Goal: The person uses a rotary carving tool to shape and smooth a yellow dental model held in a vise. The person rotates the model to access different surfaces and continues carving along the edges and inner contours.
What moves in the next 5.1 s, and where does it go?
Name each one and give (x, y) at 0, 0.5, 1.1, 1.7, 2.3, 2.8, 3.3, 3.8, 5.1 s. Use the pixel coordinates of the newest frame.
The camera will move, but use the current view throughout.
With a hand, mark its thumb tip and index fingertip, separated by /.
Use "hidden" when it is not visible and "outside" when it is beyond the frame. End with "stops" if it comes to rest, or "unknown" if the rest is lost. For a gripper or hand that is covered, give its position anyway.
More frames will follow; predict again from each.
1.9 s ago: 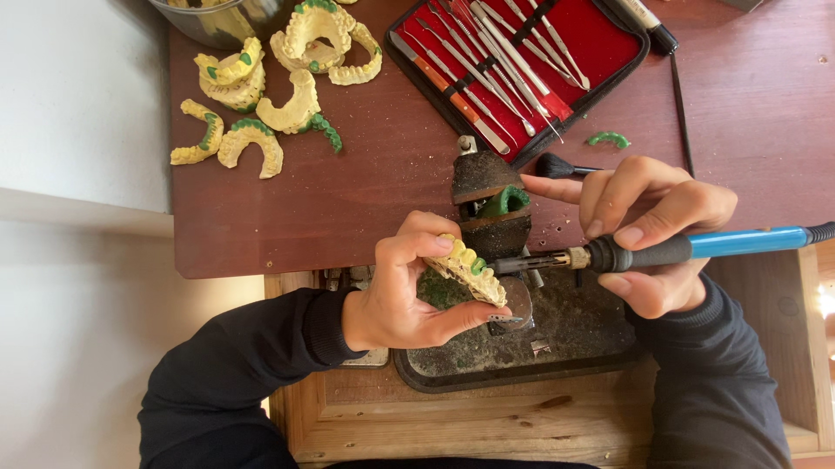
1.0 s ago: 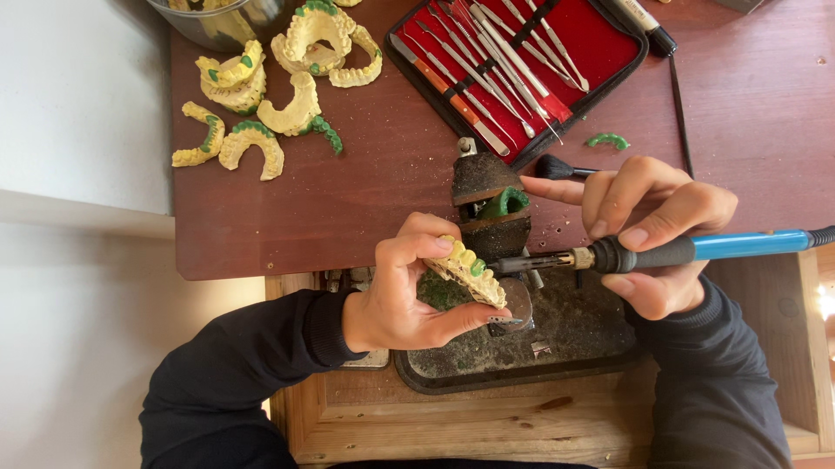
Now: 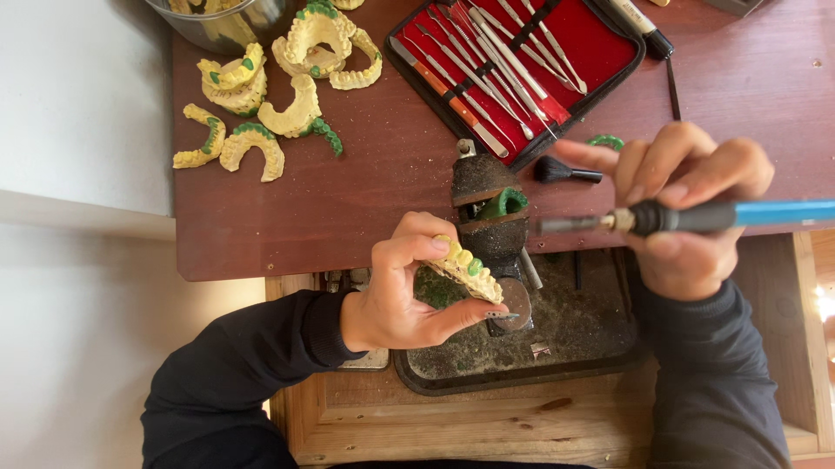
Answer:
blue-handled electric carving tool: (697, 218) (689, 169) (684, 173) (686, 173) (668, 235) (660, 236) (661, 237) (662, 238) (685, 175)
left hand: (494, 311)/(438, 253) (493, 302)/(446, 252) (491, 295)/(448, 255) stops
right hand: (650, 236)/(676, 203) (645, 179)/(656, 156) (637, 182)/(653, 160) (638, 180)/(654, 158) (626, 266)/(635, 226) (614, 267)/(627, 230) (614, 265)/(627, 228) (614, 268)/(630, 232) (644, 189)/(662, 159)

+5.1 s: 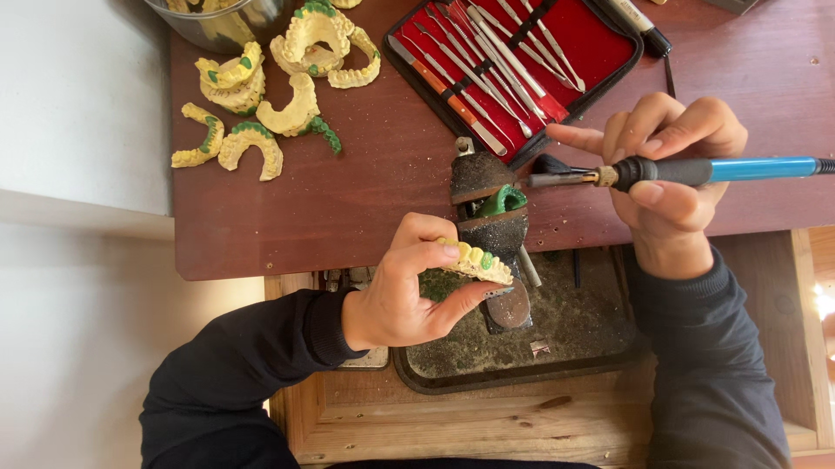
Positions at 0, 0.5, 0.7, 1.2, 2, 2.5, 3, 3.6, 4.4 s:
yellow dental model with a green wax tooth: (476, 263) (475, 261) (475, 262) (474, 265) (470, 271) (470, 271) (470, 271) (471, 270) (451, 277)
blue-handled electric carving tool: (681, 172) (677, 173) (679, 174) (676, 174) (652, 236) (651, 236) (651, 234) (651, 232) (684, 175)
left hand: (489, 290)/(450, 256) (491, 288)/(450, 255) (489, 289)/(450, 258) (487, 289)/(445, 261) (479, 292)/(442, 267) (480, 293)/(442, 267) (483, 291)/(439, 265) (481, 290)/(441, 266) (501, 319)/(421, 264)
right hand: (640, 186)/(658, 157) (633, 186)/(652, 159) (636, 186)/(653, 160) (634, 185)/(651, 160) (607, 265)/(620, 230) (605, 264)/(618, 229) (608, 263)/(623, 228) (610, 262)/(620, 224) (644, 186)/(660, 160)

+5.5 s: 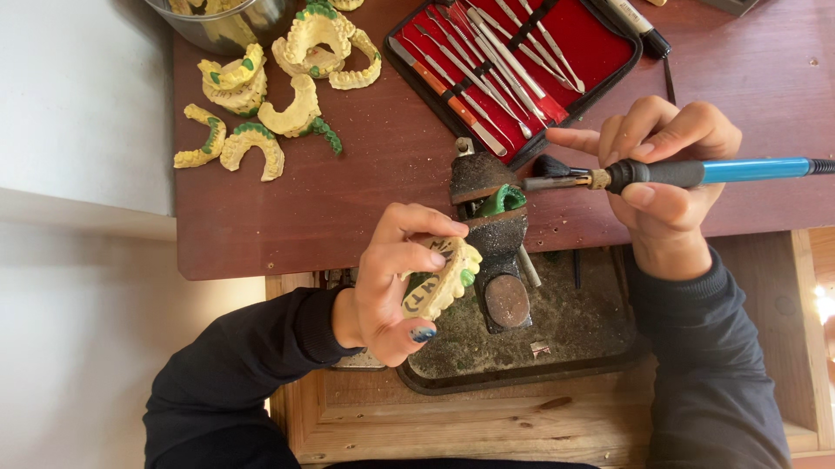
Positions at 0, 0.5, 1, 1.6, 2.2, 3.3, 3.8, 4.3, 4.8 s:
blue-handled electric carving tool: (676, 175) (688, 187) (659, 254) (655, 256) (655, 256) (656, 254) (655, 253) (699, 184) (678, 175)
left hand: (424, 321)/(435, 265) (410, 299)/(442, 268) (420, 301)/(450, 264) (423, 300)/(450, 264) (423, 301)/(450, 264) (421, 300)/(451, 262) (423, 299)/(449, 262) (419, 301)/(448, 266) (421, 280)/(437, 252)
right hand: (632, 187)/(650, 161) (646, 202)/(658, 174) (616, 286)/(627, 248) (612, 285)/(626, 253) (611, 286)/(622, 253) (612, 282)/(625, 252) (609, 281)/(625, 249) (663, 198)/(675, 172) (633, 193)/(648, 165)

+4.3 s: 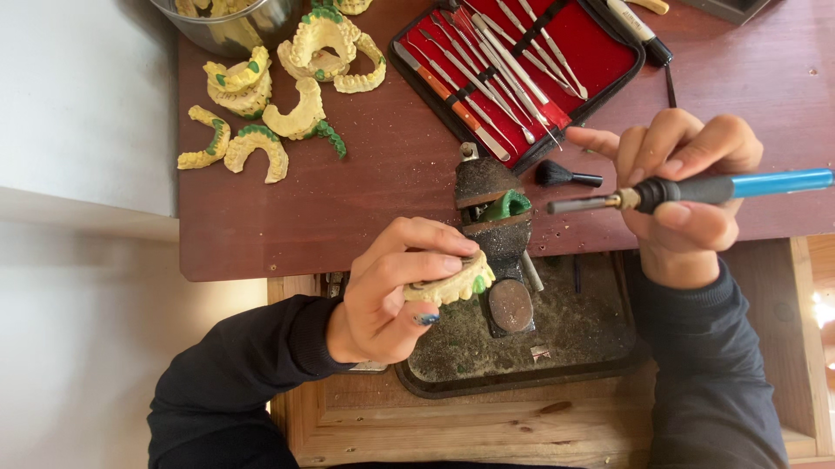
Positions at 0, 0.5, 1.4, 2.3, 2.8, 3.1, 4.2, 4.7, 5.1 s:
blue-handled electric carving tool: (702, 190) (681, 181) (681, 180) (665, 239) (659, 243) (655, 244) (659, 242) (658, 241) (671, 231)
left hand: (425, 304)/(454, 270) (426, 283)/(443, 255) (434, 283)/(449, 260) stops
right hand: (666, 204)/(679, 178) (637, 198)/(652, 171) (639, 198)/(655, 171) (625, 270)/(638, 232) (621, 274)/(633, 235) (616, 274)/(627, 239) (621, 274)/(633, 237) (621, 271)/(631, 234) (629, 254)/(649, 223)

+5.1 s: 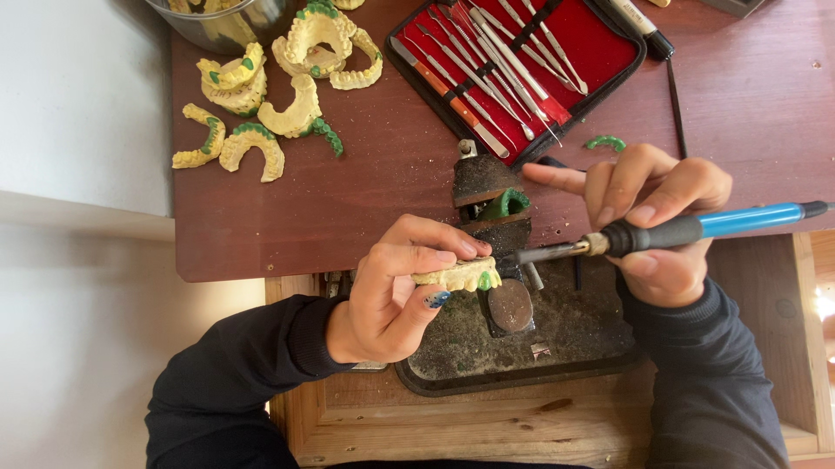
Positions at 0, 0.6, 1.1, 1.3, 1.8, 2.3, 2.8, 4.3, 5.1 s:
yellow dental model with a green wax tooth: (458, 274) (447, 269) (451, 269) (463, 275) (471, 273) stops
blue-handled electric carving tool: (673, 232) (686, 171) (686, 170) (686, 170) (701, 178) (679, 244) (676, 246) (679, 245) (710, 193)
left hand: (429, 291)/(443, 266) (427, 284)/(432, 235) (478, 299)/(451, 228) (491, 311)/(468, 230) (488, 318)/(468, 222) (499, 326)/(472, 231) (499, 326)/(472, 232) (494, 325)/(471, 230) (484, 333)/(464, 226)
right hand: (630, 254)/(651, 224) (644, 185)/(656, 162) (642, 183)/(655, 160) (641, 186)/(655, 159) (657, 190)/(671, 166) (635, 277)/(649, 241) (631, 276)/(644, 245) (637, 276)/(654, 243) (669, 208)/(684, 183)

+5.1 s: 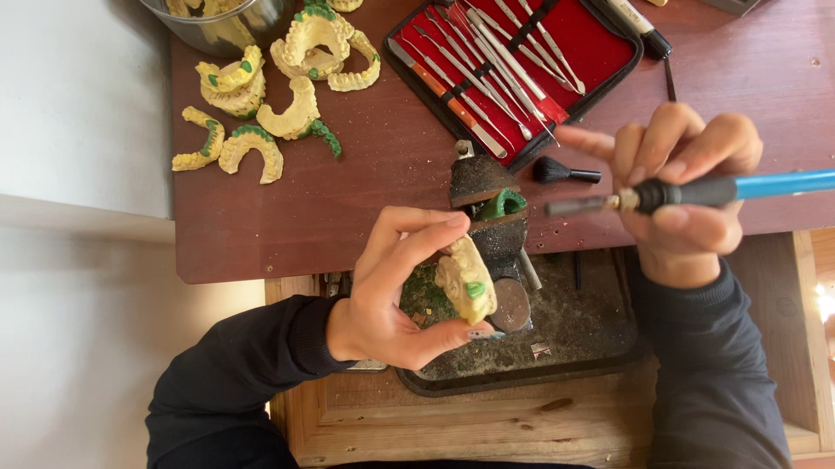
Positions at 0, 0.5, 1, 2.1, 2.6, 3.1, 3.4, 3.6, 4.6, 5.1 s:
blue-handled electric carving tool: (705, 191) (697, 169) (695, 170) (686, 171) (686, 171) (685, 224) (672, 245) (672, 246) (670, 254) (668, 254)
left hand: (480, 333)/(459, 226) (447, 309)/(438, 228) (450, 297)/(442, 234) (471, 301)/(454, 235) (469, 301)/(455, 234) (483, 330)/(469, 235) stops
right hand: (665, 206)/(678, 182) (659, 181)/(673, 156) (655, 184)/(667, 157) (646, 184)/(658, 161) (644, 184)/(654, 161) (643, 247)/(662, 217) (631, 272)/(643, 239) (632, 276)/(642, 241) (629, 284)/(643, 250) (625, 284)/(640, 252)

